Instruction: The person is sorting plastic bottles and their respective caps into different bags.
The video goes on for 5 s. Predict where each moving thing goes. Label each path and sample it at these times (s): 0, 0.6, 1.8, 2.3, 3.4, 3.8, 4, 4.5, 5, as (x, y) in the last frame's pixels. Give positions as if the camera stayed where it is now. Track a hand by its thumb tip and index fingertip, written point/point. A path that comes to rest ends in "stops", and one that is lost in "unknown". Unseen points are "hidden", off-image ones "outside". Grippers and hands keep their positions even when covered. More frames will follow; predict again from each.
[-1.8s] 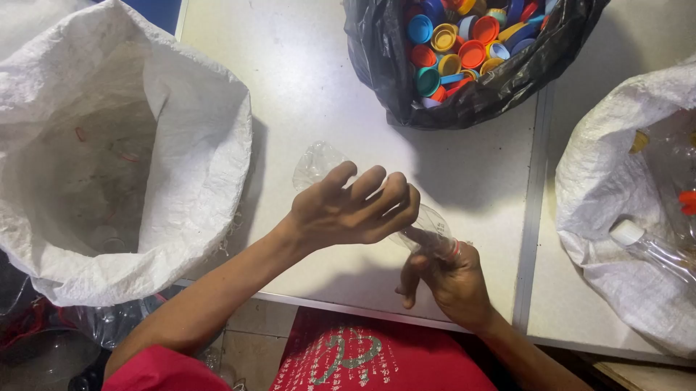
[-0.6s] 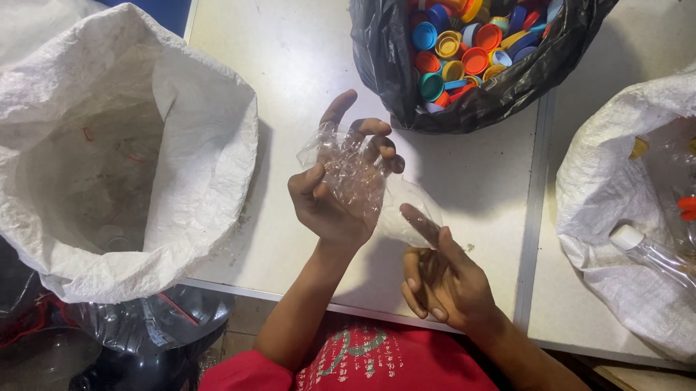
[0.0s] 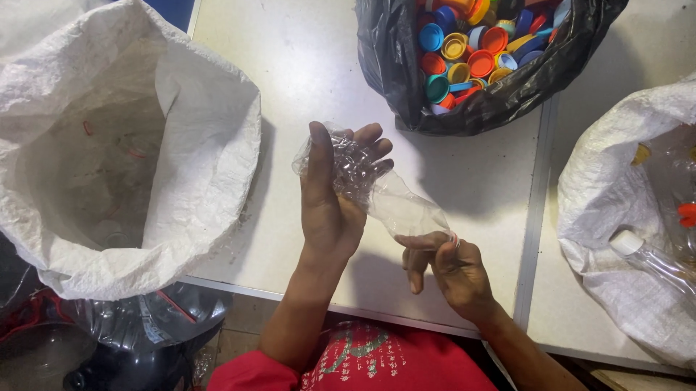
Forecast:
small crumpled clear bottle: (375, 190) (370, 204) (384, 178) (381, 184) (361, 189) (354, 221) (352, 234) (358, 230) (410, 202)
small orange cap: hidden hidden hidden hidden (397, 129) (400, 174) (411, 202) (423, 201) (469, 191)
left hand: (310, 136)/(348, 133) (288, 150)/(266, 109) (423, 209)/(424, 194) (411, 197)/(422, 188) (408, 226)/(420, 212) (407, 246)/(424, 227) (404, 265)/(426, 248) (419, 261)/(428, 226) (429, 239)/(433, 180)
right hand: (449, 246)/(398, 245) (454, 252)/(418, 264) (518, 26)/(514, 8) (478, 36)/(482, 23) (431, 170)/(422, 144) (439, 210)/(415, 167) (456, 227)/(432, 188) (449, 230)/(439, 200) (455, 205)/(464, 200)

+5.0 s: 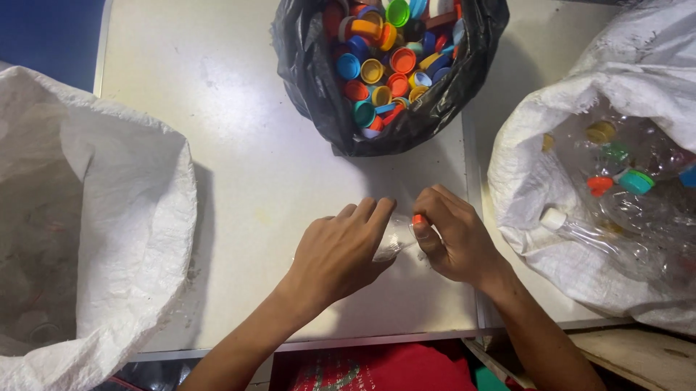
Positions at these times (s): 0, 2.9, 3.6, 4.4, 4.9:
small crumpled clear bottle: (364, 241) hidden (592, 184) stops
small orange cap: (419, 220) hidden (594, 240) stops
wide-neck clear bottle: hidden hidden (330, 106) (375, 136) (294, 141)
left hand: (391, 261)/(385, 203) (473, 199)/(473, 201) (434, 169)/(440, 186) (371, 140)/(381, 98) (153, 54)/(219, 90)
right hand: (409, 226)/(417, 218) (81, 309)/(56, 289) (414, 82)/(373, 70) (369, 177)/(350, 119) (321, 172)/(337, 114)

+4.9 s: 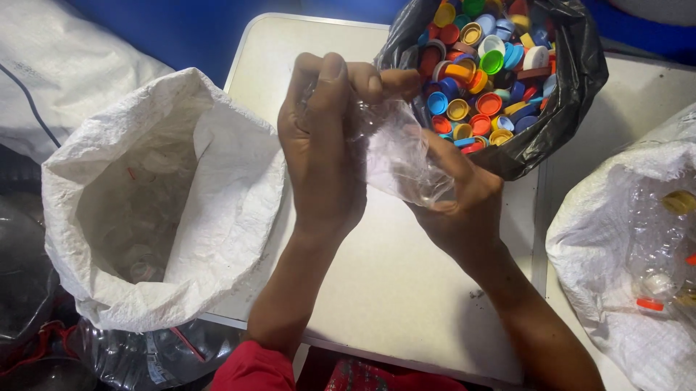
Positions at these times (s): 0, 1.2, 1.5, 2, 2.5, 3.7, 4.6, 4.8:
wide-neck clear bottle: (386, 147) (388, 154) (398, 134) (429, 122) (350, 99) (353, 91) (374, 112) (381, 123)
left hand: (325, 70)/(352, 99) (317, 63)/(361, 97) (347, 126)/(408, 55) (432, 167)/(441, 80) (353, 124)/(373, 36) (394, 124)/(391, 72) (405, 141)/(410, 98) (412, 153)/(417, 112)
right hand: (394, 178)/(418, 134) (384, 234)/(400, 166) (383, 221)/(405, 151) (398, 211)/(419, 144) (391, 248)/(385, 195) (516, 94)/(500, 103) (472, 100)/(469, 90) (480, 112)/(472, 98)

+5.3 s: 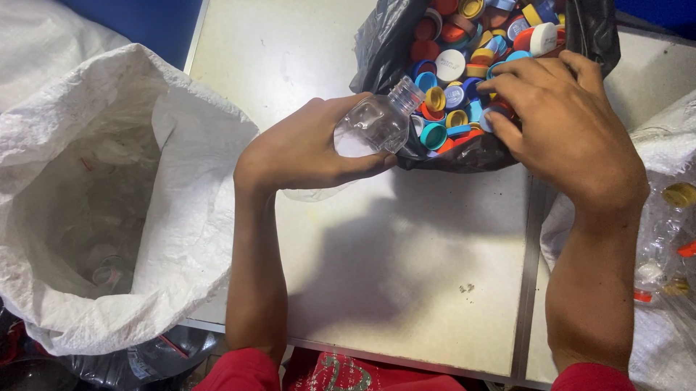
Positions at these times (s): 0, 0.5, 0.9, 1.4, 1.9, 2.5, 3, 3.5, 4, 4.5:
wide-neck clear bottle: (353, 136) (315, 142) (340, 147) (391, 182) (392, 181) (386, 153) (399, 157) (388, 151) (380, 152) (383, 155)
white cap: hidden (403, 133) (441, 90) (480, 150) (478, 172) (486, 155) (504, 152) (479, 148) (464, 149) (568, 126)
left hand: (390, 166)/(389, 124) (351, 168)/(354, 134) (368, 196)/(383, 130) (412, 230)/(422, 143) (405, 227)/(424, 148) (407, 184)/(423, 109) (419, 192)/(441, 105) (402, 183)/(422, 114) (390, 190)/(410, 120) (408, 191)/(418, 108)
right hand: (484, 120)/(485, 88) (405, 149)/(398, 116) (444, 113)/(443, 70) (476, 173)/(480, 115) (484, 204)/(461, 154) (479, 184)/(480, 127) (485, 181)/(496, 129) (471, 183)/(473, 126) (454, 177)/(456, 125) (535, 166)/(553, 114)

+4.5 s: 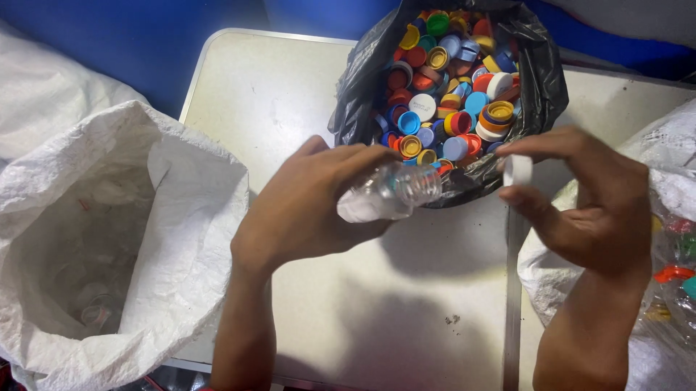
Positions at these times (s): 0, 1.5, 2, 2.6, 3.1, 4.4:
wide-neck clear bottle: (364, 193) (309, 128) (308, 128) (352, 159) (366, 197) (373, 195)
white cap: (518, 172) hidden hidden hidden (451, 94) (451, 94)
dark blue cap: hidden hidden hidden (444, 109) (427, 176) (438, 191)
left hand: (387, 225)/(393, 154) (341, 148)/(327, 124) (338, 154)/(323, 123) (383, 198)/(368, 139) (389, 237)/(378, 178) (402, 238)/(416, 168)
right hand: (493, 205)/(506, 161) (404, 110)/(404, 87) (388, 99)/(392, 88) (437, 135)/(452, 86) (424, 199)/(413, 150) (406, 218)/(437, 161)

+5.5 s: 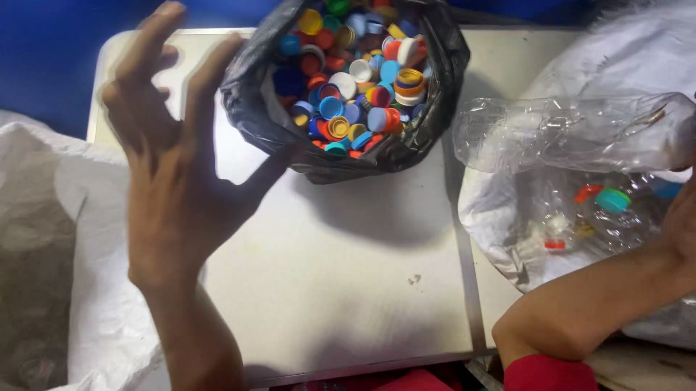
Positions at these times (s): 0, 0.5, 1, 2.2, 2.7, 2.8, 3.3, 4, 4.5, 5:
wide-neck clear bottle: hidden (644, 176) (569, 181) (535, 172) stops
dark blue cap: hidden hidden (605, 224) (539, 222) stops
clear bottle with orange cap: hidden hidden outside outside (644, 209) (621, 202) (507, 171) (340, 267) (340, 277) (336, 278)
left hand: (292, 163)/(233, 52) (226, 131)/(219, 106) (261, 126)/(259, 113) (307, 143)/(296, 132) (320, 147)/(308, 141) (325, 150)/(311, 144) (409, 248)/(391, 141) (382, 236)/(388, 233) (388, 253)/(390, 251) (374, 264)/(384, 264)

